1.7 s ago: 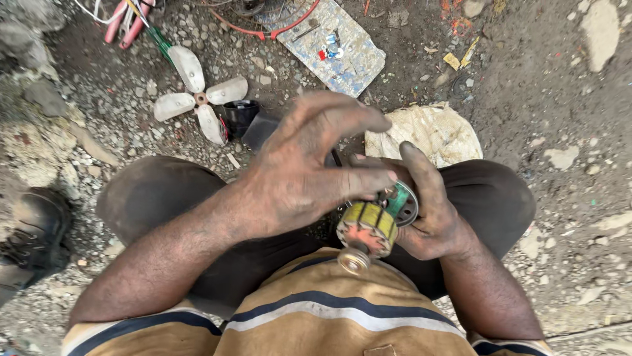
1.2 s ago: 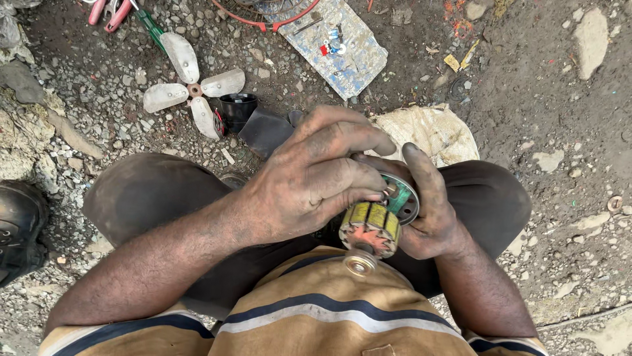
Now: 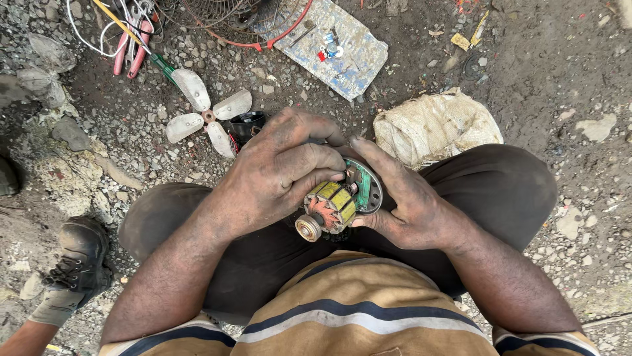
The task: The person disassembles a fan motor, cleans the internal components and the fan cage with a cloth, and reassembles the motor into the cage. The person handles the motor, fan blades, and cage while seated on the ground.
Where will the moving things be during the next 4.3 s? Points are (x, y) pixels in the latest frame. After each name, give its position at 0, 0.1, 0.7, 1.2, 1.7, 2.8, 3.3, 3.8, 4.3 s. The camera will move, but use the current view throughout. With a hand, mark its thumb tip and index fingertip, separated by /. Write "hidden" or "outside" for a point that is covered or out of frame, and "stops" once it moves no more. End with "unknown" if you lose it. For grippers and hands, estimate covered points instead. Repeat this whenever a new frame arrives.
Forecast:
motor rotor with end cap: (339, 201) (337, 202) (333, 170) (332, 190) (336, 178) (324, 157) (305, 137) (182, 121) (190, 132)
left hand: (339, 184)/(339, 165) (336, 184)/(335, 166) (303, 154)/(295, 127) (316, 172)/(318, 187) (319, 171)/(313, 166) (311, 172)/(299, 142) (285, 151)/(278, 114) (184, 129)/(167, 113) (198, 138)/(179, 127)
right hand: (355, 224)/(362, 144) (353, 224)/(358, 144) (347, 206)/(364, 121) (346, 229)/(348, 154) (340, 215)/(342, 144) (335, 197)/(335, 124) (328, 147)/(322, 111) (313, 195)/(302, 167) (421, 144)/(422, 114)

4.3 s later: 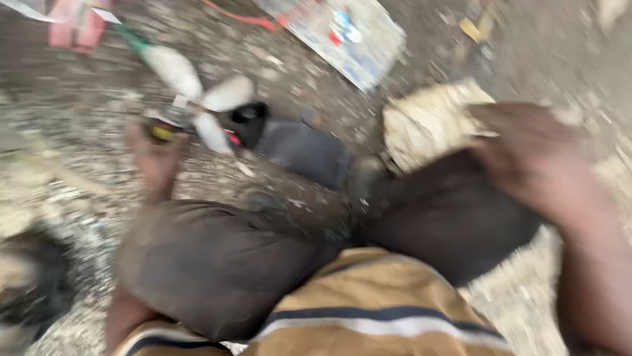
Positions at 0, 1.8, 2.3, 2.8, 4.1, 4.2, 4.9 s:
motor rotor with end cap: (168, 124) (194, 106) stops
right hand: (481, 150)/(487, 120) outside outside outside outside outside outside

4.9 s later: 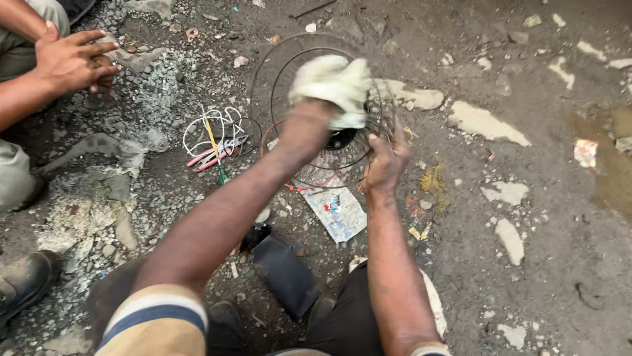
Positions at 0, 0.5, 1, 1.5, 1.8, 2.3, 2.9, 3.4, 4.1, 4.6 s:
black wire fan cage with hub: (326, 109) (321, 98) (322, 101) (293, 114) (293, 108) (312, 112) (307, 101) (332, 97) (329, 100) (319, 96)
pale cleaning cloth: (333, 87) (279, 107) (330, 152) (280, 106) (283, 106) (302, 106) (315, 109) (300, 138) (272, 93) (281, 106)
left hand: (326, 108)/(334, 92) (307, 127)/(312, 108) (320, 169)/(335, 158) (296, 143)/(300, 121) (297, 122)/(295, 107) (328, 126)/(331, 104) (315, 105)/(317, 89) (312, 126)/(321, 112) (285, 104)/(285, 91) (326, 133)/(309, 96)
right hand: (373, 132)/(389, 106) (369, 131)/(380, 103) (387, 126)/(383, 113) (350, 128)/(353, 110) (350, 123)/(356, 103) (368, 130)/(369, 117) (361, 122)/(366, 102) (383, 113)/(387, 105) (379, 116)/(395, 107) (371, 117)/(383, 104)

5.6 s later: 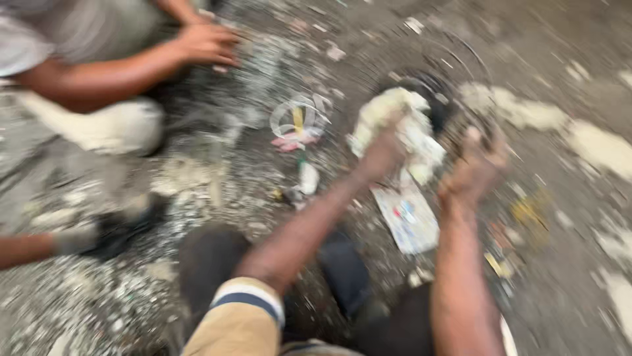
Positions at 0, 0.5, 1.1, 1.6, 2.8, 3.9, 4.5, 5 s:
black wire fan cage with hub: (425, 99) (390, 119) (432, 121) (437, 117) (394, 113) (406, 118) (390, 108) (471, 90)
pale cleaning cloth: (398, 129) (413, 150) (284, 96) (289, 100) (341, 102) (356, 117) (450, 62) (395, 128)
left hand: (429, 147)/(395, 100) (419, 125)/(410, 119) (297, 110)/(261, 88) (313, 94)/(290, 36) (373, 122)/(368, 110) (379, 132)/(367, 116) (445, 113)/(477, 82) (407, 146)/(391, 123)
right hand: (469, 135)/(486, 119) (443, 128)/(453, 113) (483, 133)/(502, 117) (500, 131)/(515, 117) (403, 151)/(417, 139) (423, 164)/(429, 152) (441, 148)/(458, 135) (508, 148)/(518, 135)

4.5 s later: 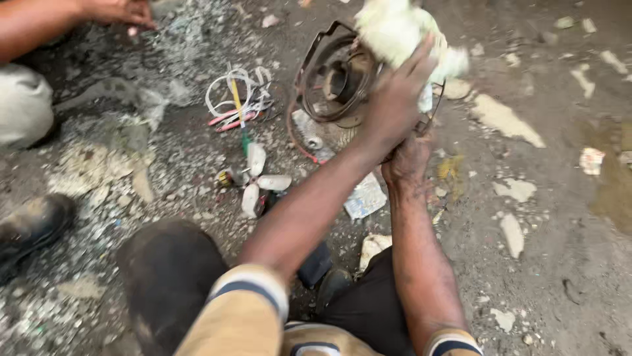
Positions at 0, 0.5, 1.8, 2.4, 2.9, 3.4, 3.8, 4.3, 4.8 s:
black wire fan cage with hub: (351, 81) (422, 64) (460, 50) (467, 52) (420, 49) (426, 72) (390, 108) (384, 130) (439, 115)
pale cleaning cloth: (405, 38) (357, 101) (397, 148) (376, 26) (360, 91) (336, 4) (310, 51) (294, 101) (379, 71)
left hand: (401, 86)/(428, 57) (370, 118)/(352, 97) (392, 148)/(397, 135) (408, 81)/(424, 76) (383, 124)/(405, 108) (344, 12)/outside (344, 72)/(345, 78) (331, 187)/(322, 152) (392, 132)/(388, 127)
right hand: (399, 119)/(410, 106) (452, 116)/(458, 104) (488, 114)/(488, 98) (484, 120)/(483, 105) (454, 119)/(452, 101) (481, 131)/(485, 99) (455, 126)/(456, 105) (448, 154)/(461, 138) (454, 150)/(478, 128)

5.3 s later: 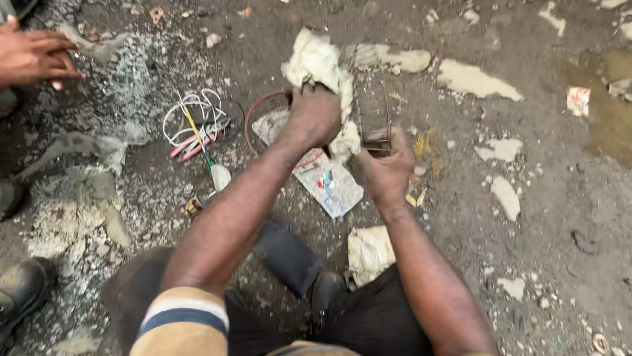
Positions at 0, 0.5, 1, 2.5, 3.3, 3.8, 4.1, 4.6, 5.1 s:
black wire fan cage with hub: (355, 109) (339, 98) (365, 65) (398, 41) (356, 58) (351, 55) (382, 50) (343, 68) (316, 96)
pale cleaning cloth: (318, 71) (288, 77) (323, 39) (375, 98) (332, 119) (328, 105) (302, 95) (264, 48) (296, 127)
left hand: (324, 119)/(321, 111) (306, 38)/(310, 41) (340, 39)/(346, 47) (385, 71)/(385, 80) (376, 153)/(364, 121) (367, 129)/(363, 112) (343, 109)/(336, 111) (309, 75)/(299, 65) (293, 79)/(313, 111)
right hand: (356, 146)/(370, 141) (339, 150)/(345, 149) (344, 133)/(350, 127) (406, 105)/(418, 94) (385, 108)/(401, 80) (384, 107)/(399, 93) (402, 101)/(419, 94) (373, 119)/(393, 109) (345, 134)/(351, 115)

